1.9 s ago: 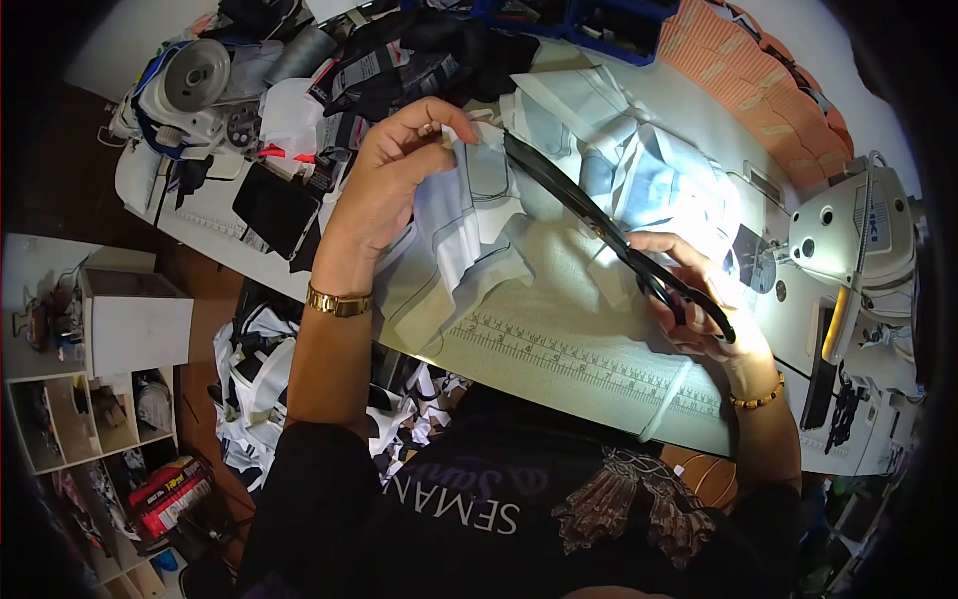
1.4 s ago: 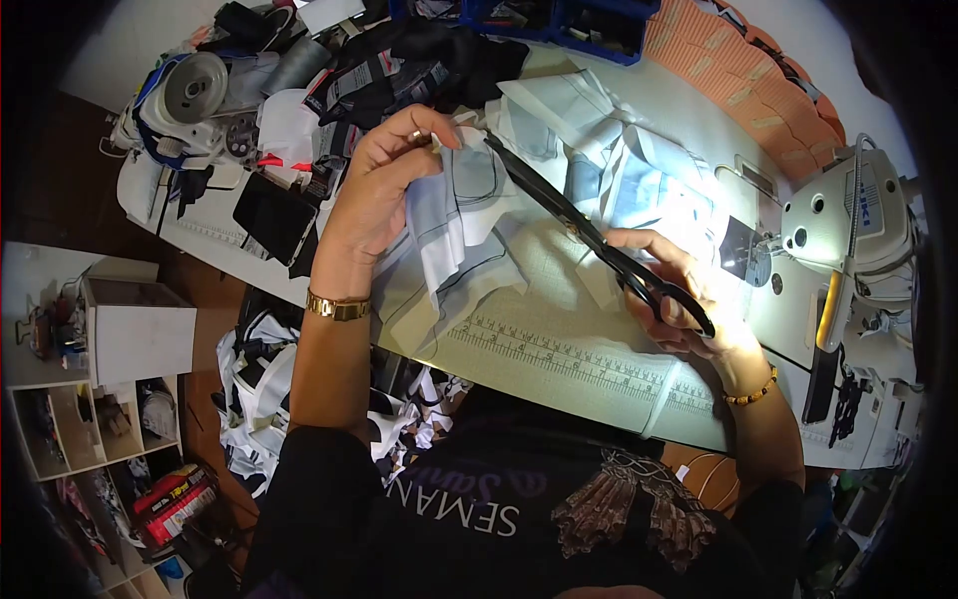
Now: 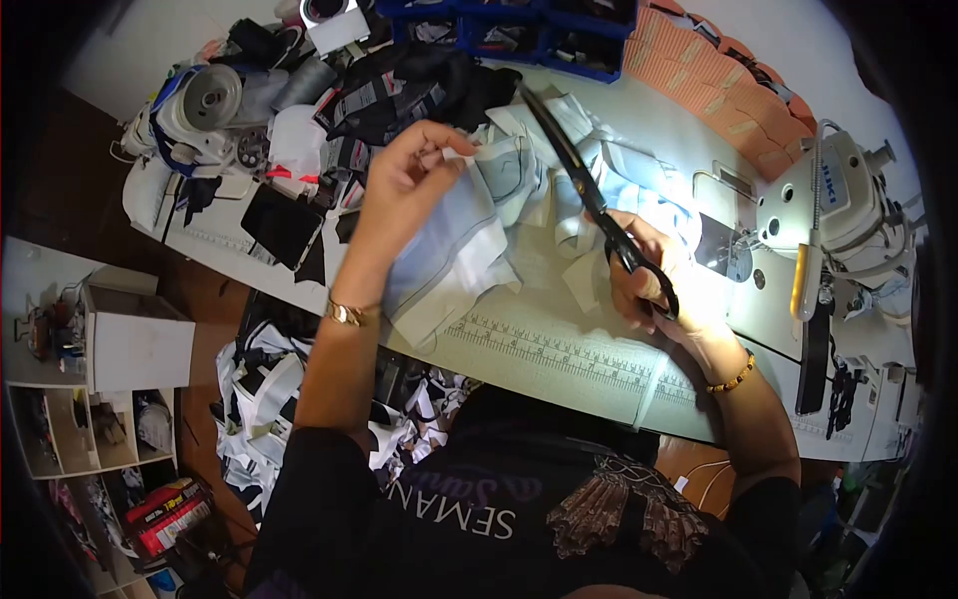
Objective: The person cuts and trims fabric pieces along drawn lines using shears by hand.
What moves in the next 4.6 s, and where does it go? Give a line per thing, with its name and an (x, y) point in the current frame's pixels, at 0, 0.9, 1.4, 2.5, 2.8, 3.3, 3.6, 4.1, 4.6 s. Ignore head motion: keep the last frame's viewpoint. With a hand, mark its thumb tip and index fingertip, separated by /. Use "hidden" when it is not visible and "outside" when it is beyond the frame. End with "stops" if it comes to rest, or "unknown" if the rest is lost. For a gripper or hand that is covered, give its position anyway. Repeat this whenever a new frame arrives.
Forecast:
black tailor's shears: (591, 198) (660, 204) (718, 193) (679, 183) (678, 174) (719, 171) (701, 167) (677, 171) (686, 174)
light gray fabric piece with lines: (457, 232) (581, 305) (618, 354) (621, 223) (618, 216) (637, 270) (629, 233) (602, 188) (602, 186)
left hand: (453, 168)/(469, 155) (587, 287)/(586, 247) (567, 419)/(583, 399) (669, 60)/(660, 56) (614, 60)/(621, 68) (645, 294)/(622, 254) (634, 205)/(640, 189) (569, 142)/(581, 133) (583, 147)/(587, 133)
right hand: (634, 277)/(596, 227) (653, 299)/(631, 218) (688, 270)/(679, 185) (644, 247)/(648, 200) (645, 243)/(653, 195) (686, 216)/(696, 169) (665, 216)/(686, 171) (646, 228)/(659, 179) (665, 229)/(662, 177)

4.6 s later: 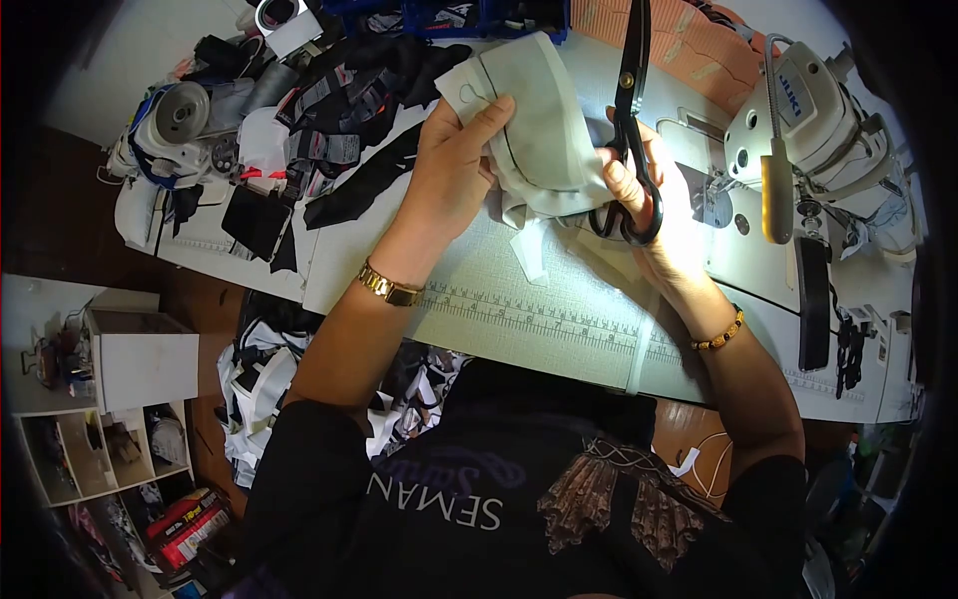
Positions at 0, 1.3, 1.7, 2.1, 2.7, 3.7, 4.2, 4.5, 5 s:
black tailor's shears: (626, 108) (635, 127) (646, 123) (669, 119) (677, 101) (661, 110) (626, 94) (581, 120) (548, 142)
light gray fabric piece with lines: (536, 132) (516, 251) (485, 206) (513, 192) (564, 157) (571, 168) (494, 59) (420, 41) (407, 37)
left hand: (506, 95)/(515, 84) (477, 343)/(527, 273) (557, 350)/(584, 324) (581, 215)/(589, 198) (491, 143)/(513, 132) (558, 103)/(588, 114) (452, 20)/(488, 6) (369, 29)/(402, 6) (354, 36)/(391, 8)
right hand: (604, 163)/(607, 119) (614, 165)/(611, 142) (615, 163)/(614, 134) (625, 176)/(630, 126) (651, 175)/(629, 147) (624, 154)/(638, 116) (612, 158)/(624, 107) (612, 200)/(587, 130) (584, 216)/(558, 158)

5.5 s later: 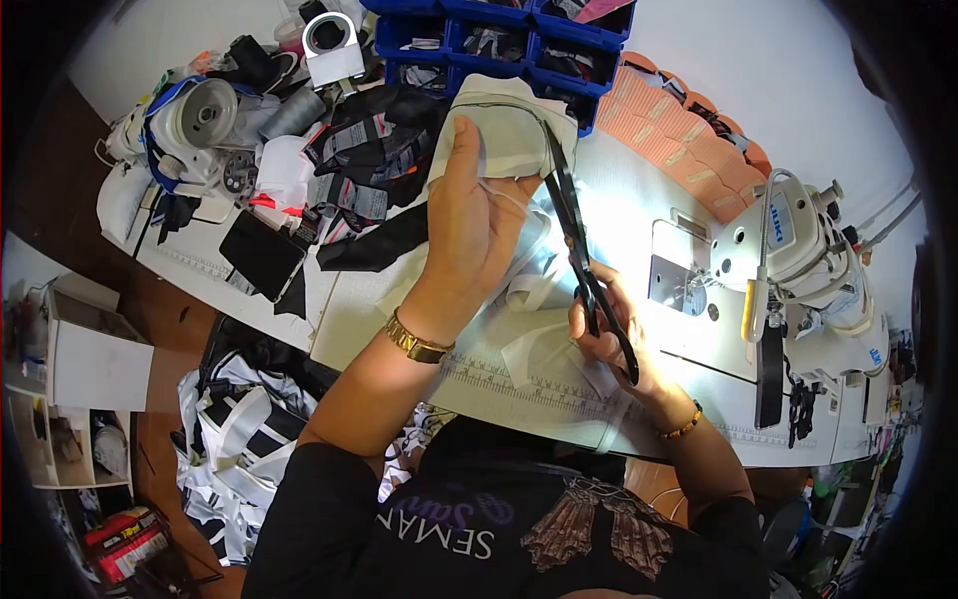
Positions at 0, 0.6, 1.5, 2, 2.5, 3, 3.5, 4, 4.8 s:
light gray fabric piece with lines: (506, 138) (513, 143) (518, 145) (511, 142) (515, 142) (511, 154) (504, 157) (502, 171) (500, 172)
left hand: (464, 120)/(505, 100) (473, 128)/(511, 107) (508, 139)/(516, 113) (497, 135)/(505, 110) (512, 145)/(515, 119) (501, 138)/(510, 118) (495, 136)/(501, 118) (499, 144)/(507, 125) (487, 148)/(499, 126)

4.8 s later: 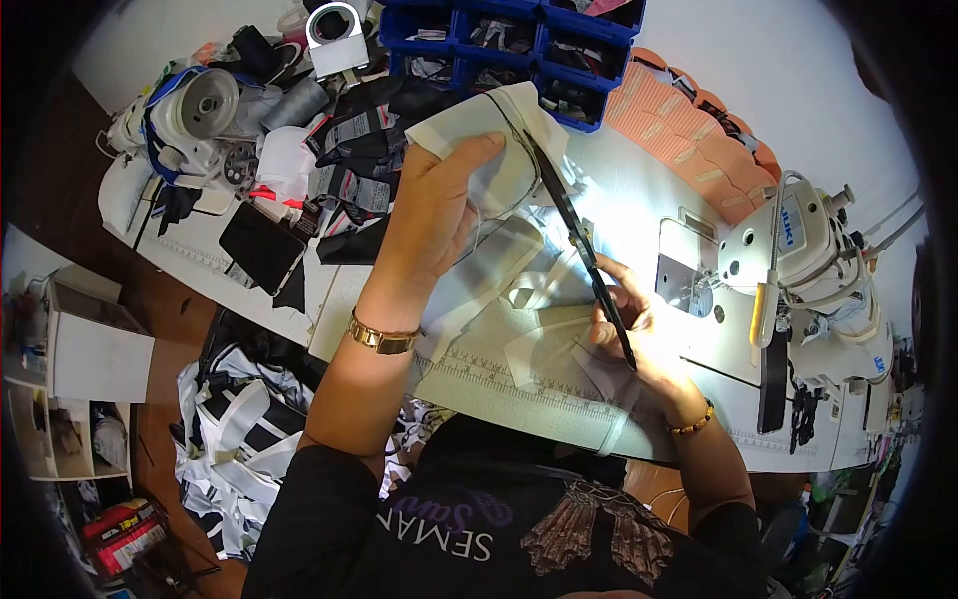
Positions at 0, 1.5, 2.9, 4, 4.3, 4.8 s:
light gray fabric piece with lines: (506, 165) (501, 172) (513, 186) (517, 197) stops
left hand: (494, 140)/(506, 117) (483, 129)/(502, 112) (499, 139)/(515, 121) (500, 141)/(516, 123) (499, 143)/(516, 124) (508, 151)/(524, 132)

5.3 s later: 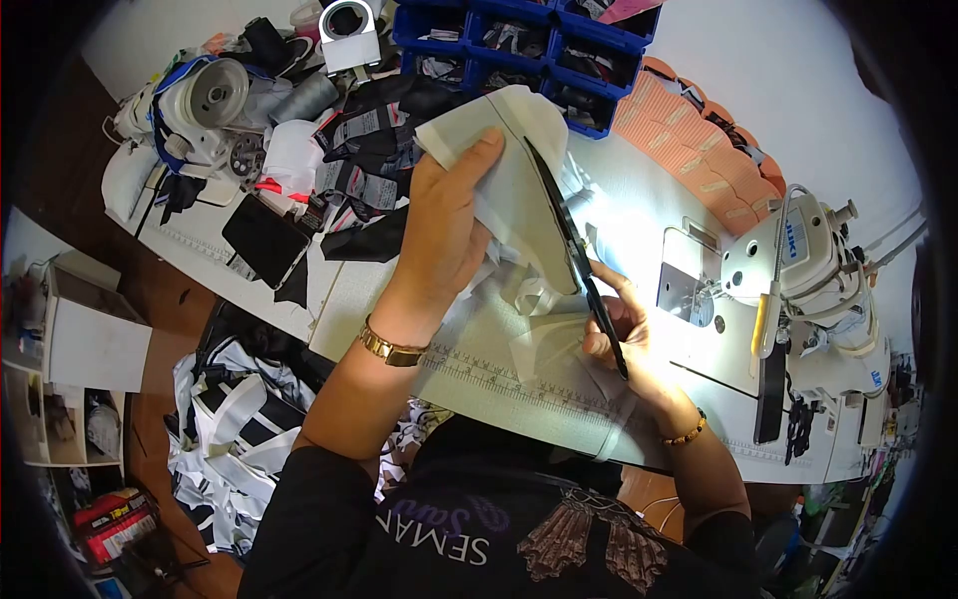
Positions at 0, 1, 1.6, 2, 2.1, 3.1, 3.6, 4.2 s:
light gray fabric piece with lines: (516, 202) (525, 209) (537, 218) (546, 222) (544, 222) (538, 224) (523, 222) (538, 229)
left hand: (495, 137)/(513, 121) (510, 141)/(529, 130) (525, 154)/(541, 141) (542, 167)/(555, 149) (540, 165)/(557, 146) (535, 167)/(548, 146) (506, 143)/(523, 125) (537, 169)/(548, 152)

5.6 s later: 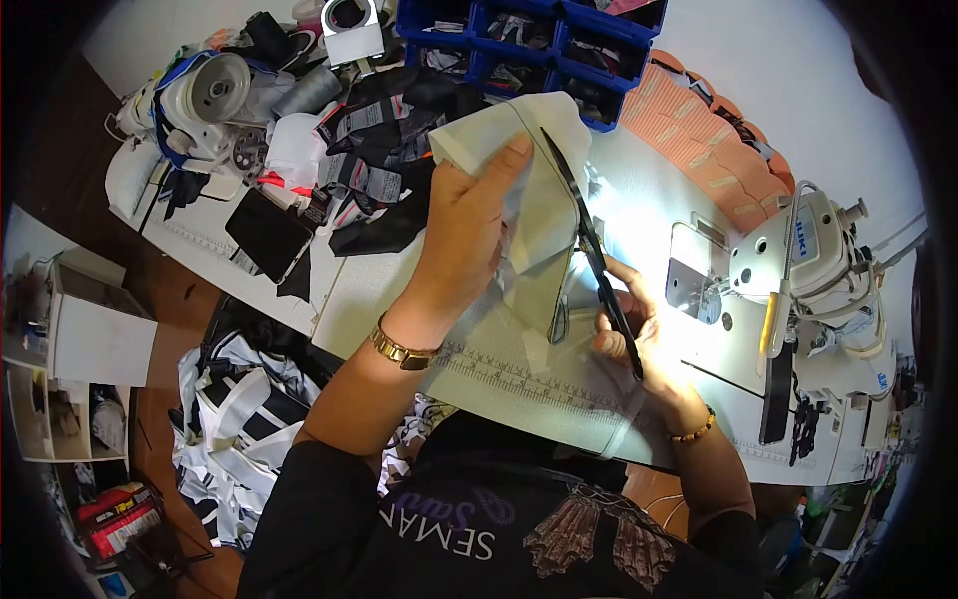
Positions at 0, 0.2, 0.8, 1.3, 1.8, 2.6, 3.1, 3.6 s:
left hand: (523, 143)/(540, 125) (529, 150)/(543, 132) (523, 146)/(540, 125) (520, 145)/(540, 127) (524, 150)/(539, 130) (527, 157)/(539, 135) (538, 162)/(549, 142) (514, 140)/(533, 123)
right hand: (587, 345)/(597, 260) (588, 344)/(598, 260) (591, 336)/(595, 260) (592, 330)/(598, 260) (604, 332)/(605, 256) (595, 340)/(611, 254) stops

